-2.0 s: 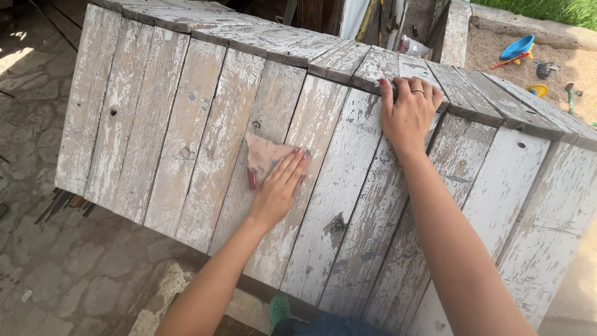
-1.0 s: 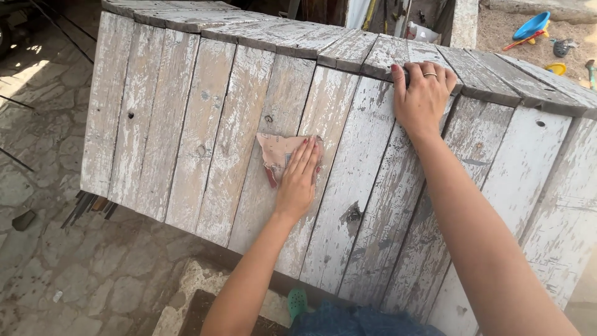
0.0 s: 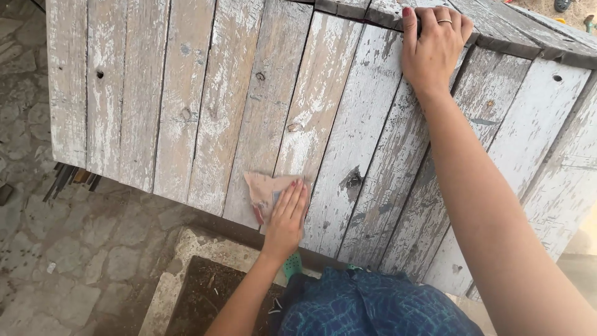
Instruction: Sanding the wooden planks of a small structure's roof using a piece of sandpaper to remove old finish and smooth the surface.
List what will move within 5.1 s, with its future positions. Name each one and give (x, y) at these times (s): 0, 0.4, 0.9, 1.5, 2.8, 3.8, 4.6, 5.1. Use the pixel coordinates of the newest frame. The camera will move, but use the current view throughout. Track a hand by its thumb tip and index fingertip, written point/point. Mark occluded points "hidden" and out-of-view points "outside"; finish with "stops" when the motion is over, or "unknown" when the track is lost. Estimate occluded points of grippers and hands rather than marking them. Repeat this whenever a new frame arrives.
pink and dark red sandpaper sheet: (275, 198) (279, 202) (269, 230) (255, 206) (277, 120) (296, 120) (305, 45) (316, 50)
left hand: (300, 213)/(306, 188) (306, 216)/(310, 193) (295, 242)/(298, 220) (289, 204)/(284, 182) (330, 128)/(310, 96) (347, 139)/(333, 104) (351, 61)/(346, 27) (362, 69)/(357, 37)

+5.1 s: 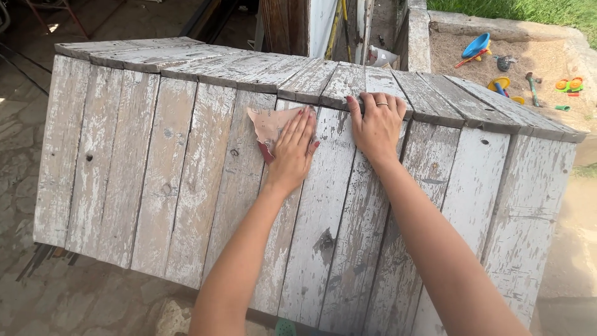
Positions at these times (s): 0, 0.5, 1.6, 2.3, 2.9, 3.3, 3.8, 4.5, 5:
pink and dark red sandpaper sheet: (279, 129) (281, 154) (278, 128) (273, 132) (279, 161) (276, 177) (261, 224) (251, 218) (253, 261)
left hand: (320, 142)/(314, 116) (320, 159)/(311, 136) (301, 139)/(301, 111) (301, 141)/(299, 118) (308, 173)/(307, 149) (304, 189)/(303, 165) (288, 237)/(284, 212) (281, 218)/(272, 197) (279, 270)/(274, 245)

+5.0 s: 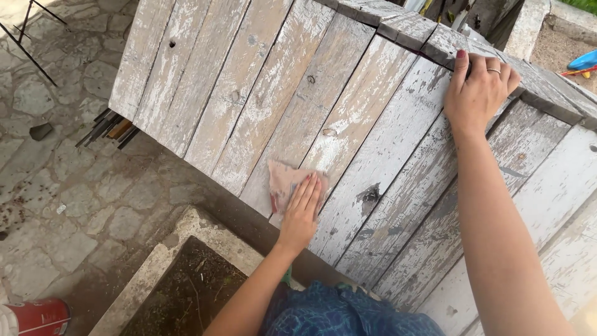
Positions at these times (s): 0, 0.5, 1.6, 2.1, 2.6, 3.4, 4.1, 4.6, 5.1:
pink and dark red sandpaper sheet: (295, 189) hidden (398, 212) (433, 90) (387, 167) (415, 121) (478, 97) (399, 64) (395, 52)
left hand: (315, 206)/(320, 182) (174, 252)/(161, 238) (341, 249)/(360, 239) (282, 245)/(291, 225) (267, 254)/(277, 234) (361, 194)/(351, 147) (415, 108)/(404, 58) (358, 185)/(353, 141) (288, 253)/(267, 215)
right hand: (462, 50)/(465, 58) (466, 52)/(466, 59) (395, 206)/(400, 203) (415, 102)/(420, 78) (385, 190)/(365, 172) (425, 134)/(412, 114) (486, 110)/(489, 85) (381, 74)/(380, 50) (385, 66)/(374, 44)

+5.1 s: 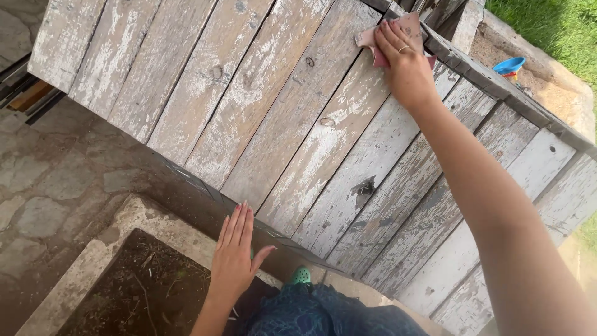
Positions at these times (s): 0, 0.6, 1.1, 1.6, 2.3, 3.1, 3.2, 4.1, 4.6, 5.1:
pink and dark red sandpaper sheet: (394, 42) (311, 175) (308, 189) (301, 228) (364, 186) (430, 98) (389, 149) (411, 99) (377, 137) (414, 101)
left hand: (275, 248)/(252, 209) (263, 262)/(235, 229) (251, 267)/(220, 234) (248, 287)/(216, 257) (262, 292)/(231, 262) (273, 279)/(246, 247) (272, 276)/(244, 245) (274, 267)/(249, 233) (261, 258)/(235, 224) (247, 256)/(228, 215)
right hand: (381, 56)/(374, 31) (308, 187)/(288, 172) (307, 203)/(286, 190) (310, 242)/(282, 237) (367, 205)/(345, 193) (416, 112)/(408, 90) (384, 155)/(364, 149) (396, 112)/(396, 84) (368, 150)/(374, 121) (402, 106)/(416, 81)

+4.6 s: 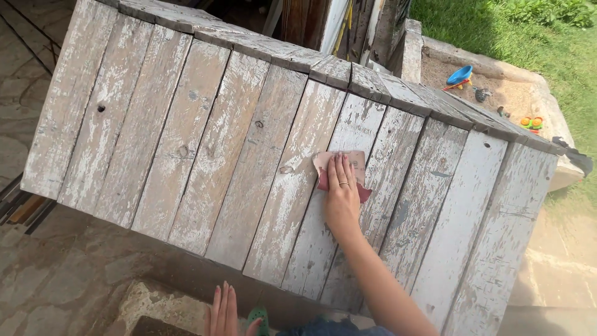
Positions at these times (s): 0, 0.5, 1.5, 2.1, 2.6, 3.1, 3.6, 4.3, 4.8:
pink and dark red sandpaper sheet: (340, 173) (363, 134) (345, 169) (357, 122) (360, 138) (353, 166) (351, 143) (348, 172) (359, 153)
left hand: (264, 316)/(232, 286) (250, 317)/(225, 279) (251, 310)/(231, 268) (248, 316)/(232, 275) (250, 319)/(227, 280) (288, 323)/(260, 287) (296, 332)/(265, 303) (301, 328)/(264, 301) (297, 324)/(261, 299)
right hand: (337, 185)/(333, 159) (355, 141)/(359, 118) (334, 177)/(337, 155) (349, 130)/(348, 108) (349, 155)/(342, 132) (355, 185)/(333, 172) (358, 161)/(333, 141) (350, 192)/(330, 177) (355, 171)/(340, 151)

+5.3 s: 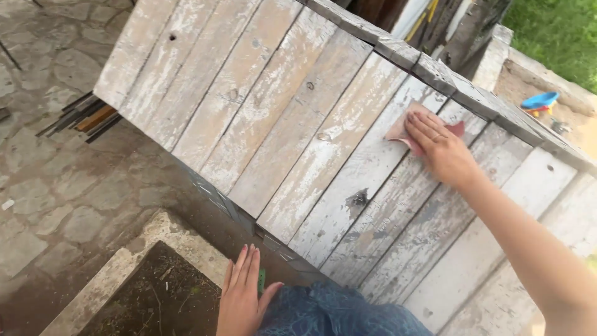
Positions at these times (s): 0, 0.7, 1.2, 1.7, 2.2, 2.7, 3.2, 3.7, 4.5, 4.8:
pink and dark red sandpaper sheet: (422, 130) (385, 147) (383, 137) (393, 132) (324, 215) (314, 235) (345, 186) (342, 216) (339, 231) (328, 257)
left hand: (282, 284)/(258, 250) (283, 276)/(260, 240) (280, 279)/(257, 245) (278, 284)/(257, 248) (281, 296)/(259, 258) (283, 320)/(257, 280) outside/(264, 308) outside/(263, 316) outside/(255, 297) (279, 334)/(249, 296)
right hand: (408, 145)/(405, 122) (374, 160)/(365, 141) (379, 153)/(363, 134) (386, 146)/(375, 125) (335, 233)/(309, 213) (327, 247)/(301, 239) (343, 205)/(329, 190) (346, 235)/(325, 225) (345, 248)/(325, 237) (340, 274)/(314, 263)

